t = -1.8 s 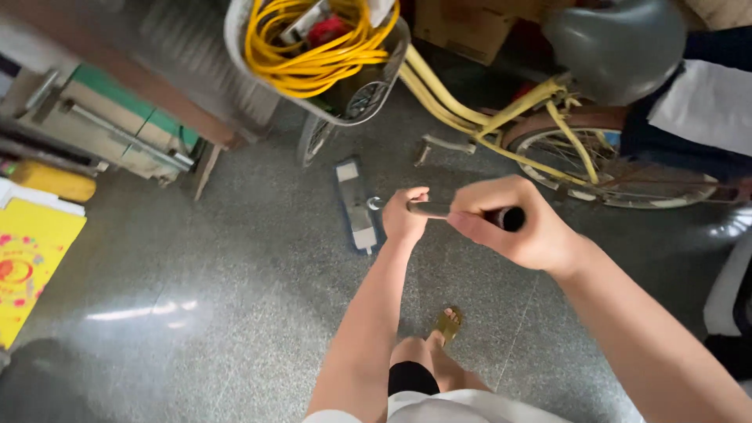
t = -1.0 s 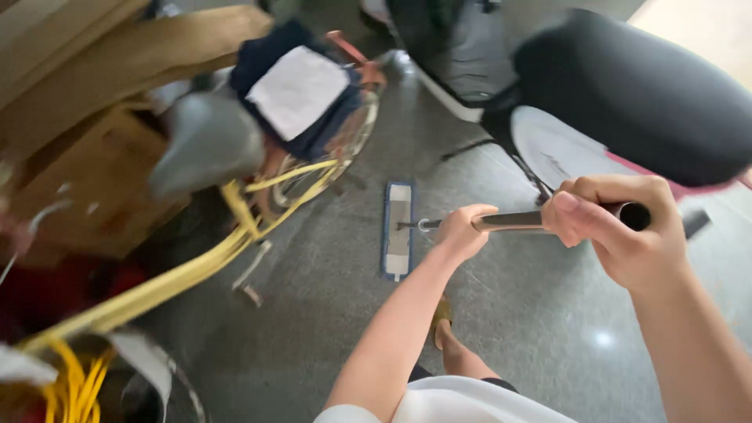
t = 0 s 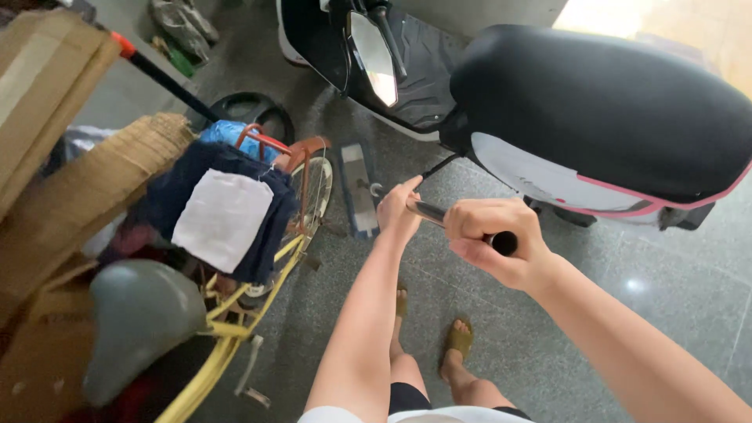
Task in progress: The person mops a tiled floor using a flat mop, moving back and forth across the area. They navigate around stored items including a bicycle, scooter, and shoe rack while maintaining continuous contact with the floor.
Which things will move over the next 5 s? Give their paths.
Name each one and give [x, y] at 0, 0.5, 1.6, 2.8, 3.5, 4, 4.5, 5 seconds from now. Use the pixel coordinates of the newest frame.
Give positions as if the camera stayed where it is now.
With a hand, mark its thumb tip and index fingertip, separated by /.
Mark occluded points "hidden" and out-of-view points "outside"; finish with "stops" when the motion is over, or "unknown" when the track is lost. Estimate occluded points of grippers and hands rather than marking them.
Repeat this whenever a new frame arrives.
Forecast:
flat mop with blue pad and metal handle: [378, 192] [362, 152] [357, 187] [468, 224] [436, 207] [495, 277] [495, 284] [400, 232]
left hand: [415, 195]/[422, 181] [404, 180]/[402, 167] [403, 215]/[399, 209] [498, 257]/[508, 252] [453, 245]/[461, 239] [500, 316]/[521, 325] [505, 327]/[516, 329] [447, 256]/[442, 262]
right hand: [441, 243]/[479, 262] [427, 174]/[448, 200] [422, 200]/[432, 231] [588, 323]/[595, 339] [509, 320]/[506, 344] outside [560, 420]/outside [535, 309]/[539, 327]

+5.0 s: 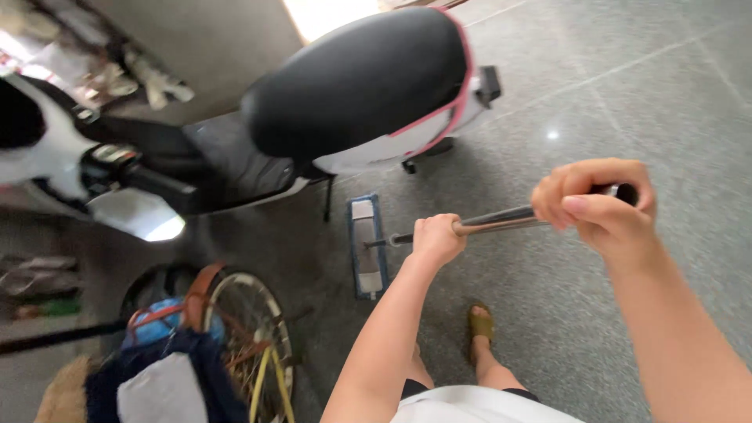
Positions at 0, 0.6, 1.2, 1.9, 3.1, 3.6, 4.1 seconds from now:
flat mop with blue pad and metal handle: [403, 240] [368, 265] [432, 246] [656, 359] [725, 144] outside outside
left hand: [458, 233]/[458, 241] [417, 239]/[420, 234] [473, 240]/[482, 230] [736, 338]/[738, 319] outside outside outside
right hand: [565, 205]/[581, 218] [440, 219]/[460, 224] [547, 240]/[564, 266] outside outside outside outside

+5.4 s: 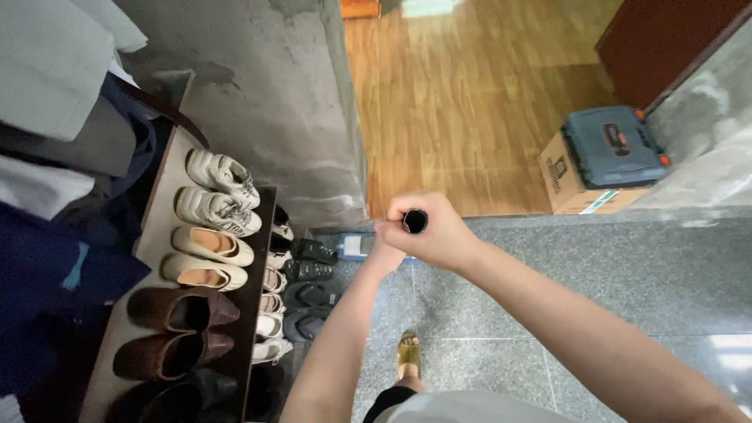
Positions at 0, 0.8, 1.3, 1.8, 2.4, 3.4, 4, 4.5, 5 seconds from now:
flat mop with blue pad and metal handle: [378, 244] [457, 209] [606, 201] [559, 196] [394, 212] [552, 210] [698, 212] [661, 210] [525, 222]
left hand: [412, 236]/[412, 238] [486, 205]/[478, 212] [634, 216]/[621, 220] [577, 215]/[576, 219] [435, 227]/[437, 224] [544, 226]/[542, 227] [697, 249]/[709, 234] [673, 252]/[669, 254] [536, 243]/[529, 250]
right hand: [383, 227]/[401, 235] [495, 173]/[512, 186] [702, 159]/[731, 177] [615, 177]/[643, 197] [416, 190]/[435, 204] [615, 164]/[644, 179] outside outside [568, 184]/[585, 210]

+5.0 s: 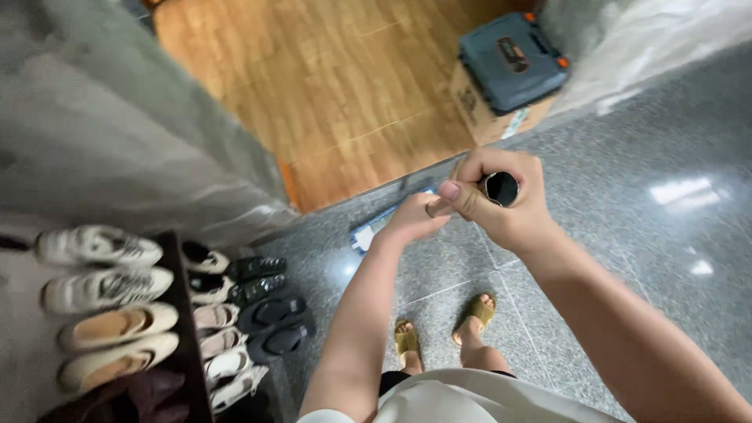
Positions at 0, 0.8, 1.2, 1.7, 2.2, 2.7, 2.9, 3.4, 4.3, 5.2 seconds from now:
flat mop with blue pad and metal handle: [425, 209] [302, 272] [398, 271] [588, 243] [574, 257] [385, 343] [329, 372] [315, 388] [625, 376] outside
left hand: [452, 215]/[449, 220] [368, 260]/[364, 261] [441, 246]/[429, 246] [568, 241]/[548, 238] [534, 265]/[521, 258] [412, 332]/[407, 318] [379, 346]/[376, 330] [362, 333]/[368, 323] [635, 361]/[609, 352] outside
right hand: [435, 185]/[461, 208] [293, 304]/[318, 319] [439, 274]/[469, 289] [706, 243]/outside [659, 318]/[703, 333] outside outside outside outside outside

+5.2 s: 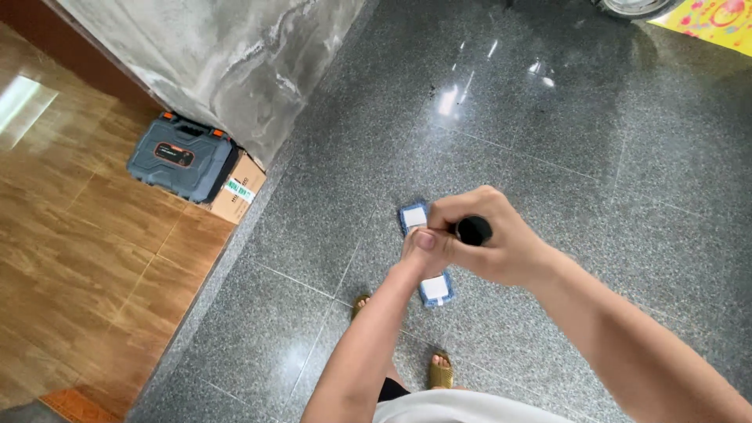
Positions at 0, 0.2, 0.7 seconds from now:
flat mop with blue pad and metal handle: [427, 253] [378, 253] [300, 190]
left hand: [463, 244]/[454, 240] [413, 228]/[403, 226] [334, 218]/[342, 200]
right hand: [417, 238]/[439, 253] [324, 205]/[349, 223] [245, 151]/[271, 177]

